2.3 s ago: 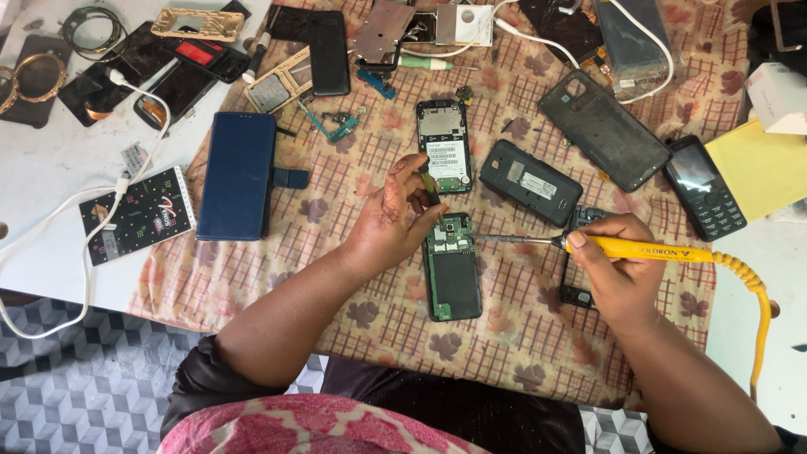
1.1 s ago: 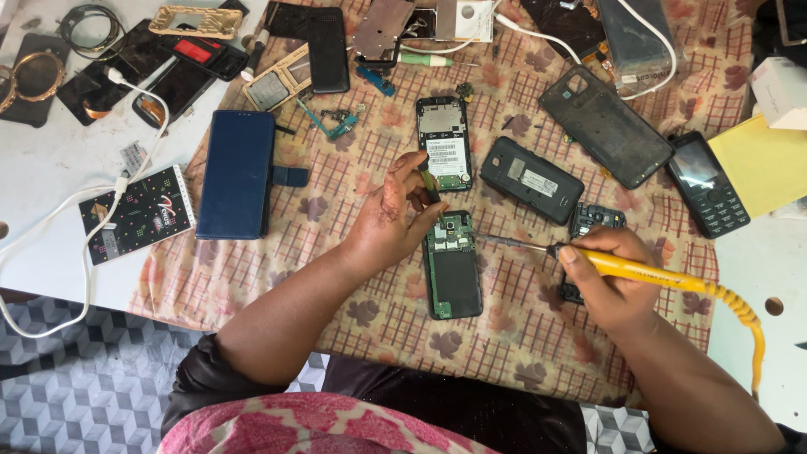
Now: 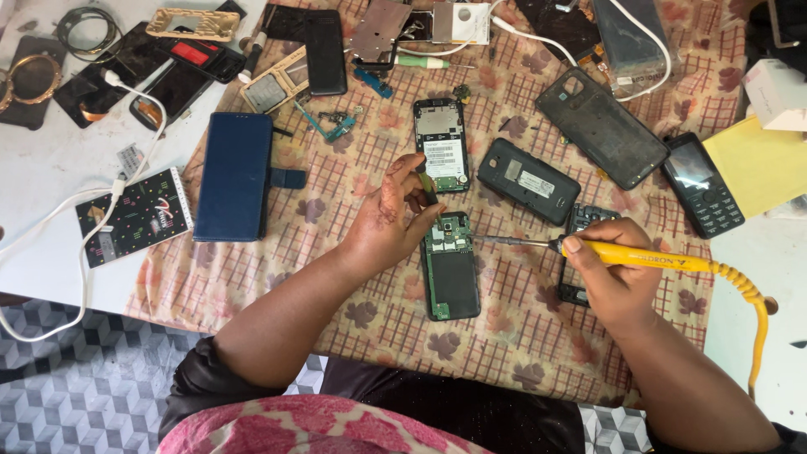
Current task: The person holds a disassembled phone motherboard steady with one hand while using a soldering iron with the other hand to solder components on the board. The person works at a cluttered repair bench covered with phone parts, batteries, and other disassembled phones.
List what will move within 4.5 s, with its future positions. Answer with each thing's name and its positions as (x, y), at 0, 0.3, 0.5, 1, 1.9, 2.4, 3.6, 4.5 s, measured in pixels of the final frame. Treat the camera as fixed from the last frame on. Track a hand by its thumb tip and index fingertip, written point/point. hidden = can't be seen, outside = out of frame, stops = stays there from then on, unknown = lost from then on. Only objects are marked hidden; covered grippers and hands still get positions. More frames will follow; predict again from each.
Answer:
yellow soldering iron: (613, 253) (607, 265) (601, 278) (621, 261) (610, 261) (607, 269) (604, 273) (598, 277)
right hand: (574, 244)/(587, 240) (566, 252)/(577, 247) (557, 260)/(571, 254) (581, 248)/(594, 242) (569, 247)/(583, 243) (566, 257)/(579, 250) (563, 257)/(576, 255) (557, 260)/(569, 256)

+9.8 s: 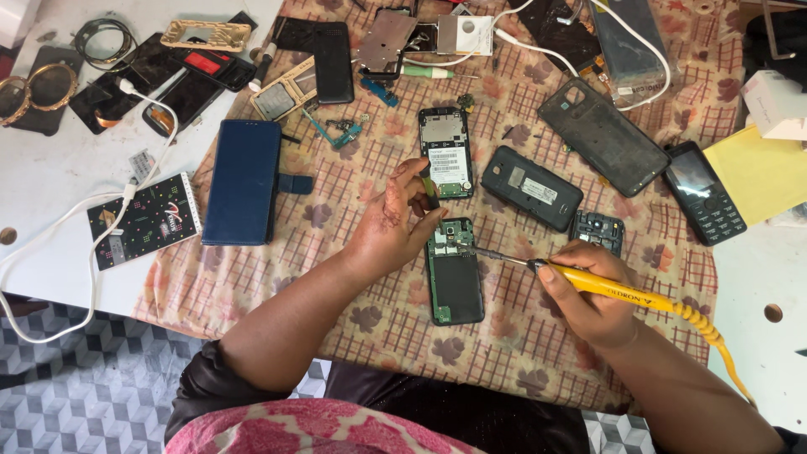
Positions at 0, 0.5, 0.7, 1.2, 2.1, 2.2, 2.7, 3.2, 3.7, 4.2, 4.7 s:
yellow soldering iron: (589, 281) (575, 307) (570, 315) (600, 269) (598, 272) (598, 272) (586, 289) (584, 288) (587, 287) (587, 286) (594, 279)
right hand: (547, 272)/(559, 260) (530, 289)/(545, 279) (523, 297)/(541, 286) (564, 261)/(573, 250) (556, 263)/(567, 252) (556, 263)/(568, 252) (545, 276)/(557, 264) (543, 278)/(557, 265) (545, 277)/(557, 265) (546, 274)/(558, 263) (554, 269)/(568, 257)

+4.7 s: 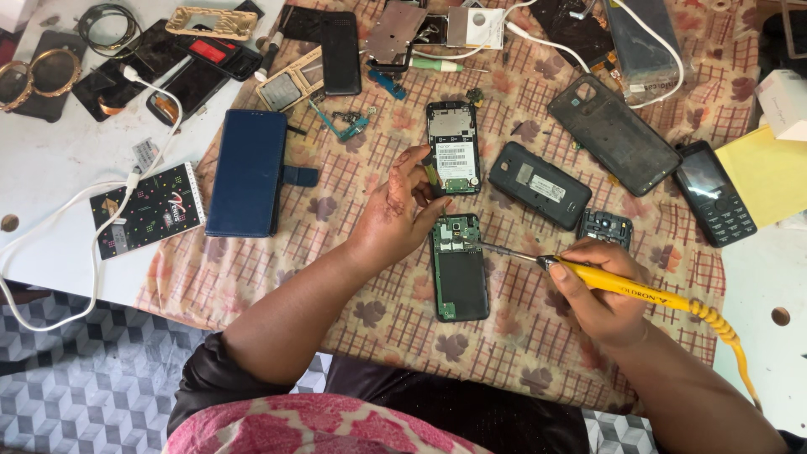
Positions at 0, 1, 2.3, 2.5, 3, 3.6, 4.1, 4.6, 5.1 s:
yellow soldering iron: (599, 279) (582, 293) (602, 275) (598, 276) (595, 276) (595, 274) (598, 269) (594, 271) (590, 279)
right hand: (559, 267)/(573, 256) (539, 284)/(555, 268) (565, 266)/(576, 256) (561, 266)/(573, 254) (554, 267)/(566, 255) (553, 263)/(565, 255) (558, 263)/(568, 251) (554, 265)/(564, 252) (547, 270)/(558, 258)

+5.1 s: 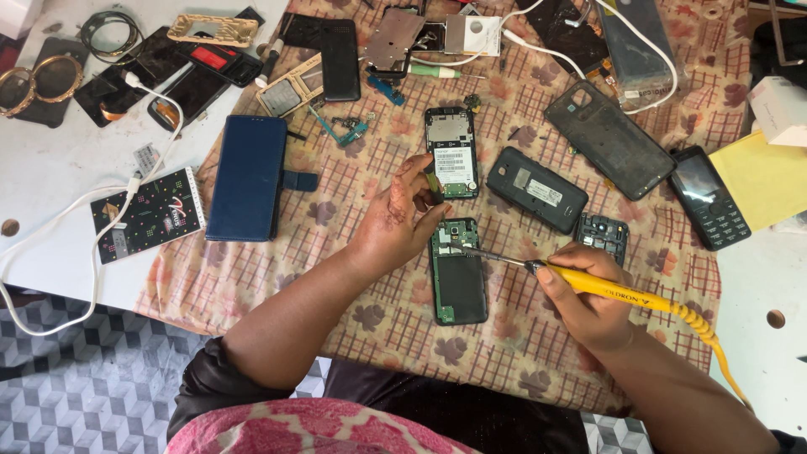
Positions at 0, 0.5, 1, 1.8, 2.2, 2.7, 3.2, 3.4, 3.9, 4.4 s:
yellow soldering iron: (588, 282) (582, 284) (582, 280) (582, 280) (581, 283) (578, 287) (577, 286) (576, 287) (580, 275) (569, 298)
right hand: (545, 274)/(555, 261) (540, 278)/(550, 265) (540, 275)/(551, 261) (540, 274)/(553, 261) (538, 278)/(548, 263) (535, 281)/(545, 265) (535, 282)/(546, 263) (533, 282)/(544, 263) (537, 269)/(549, 257) (526, 286)/(541, 274)

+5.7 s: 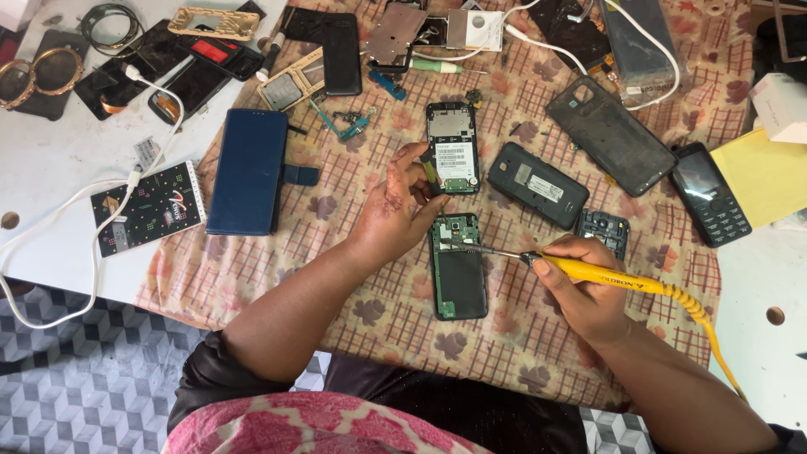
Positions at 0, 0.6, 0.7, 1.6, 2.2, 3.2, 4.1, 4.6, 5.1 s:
yellow soldering iron: (583, 270) (573, 288) (573, 290) (578, 284) (560, 322) (590, 264) (598, 272) (594, 274) (589, 280)
right hand: (541, 266)/(552, 253) (530, 282)/(543, 265) (529, 284)/(544, 269) (537, 279)/(549, 261) (511, 305)/(528, 290) (552, 263)/(561, 250) (559, 264)/(570, 252) (553, 265)/(564, 254) (549, 269)/(559, 258)

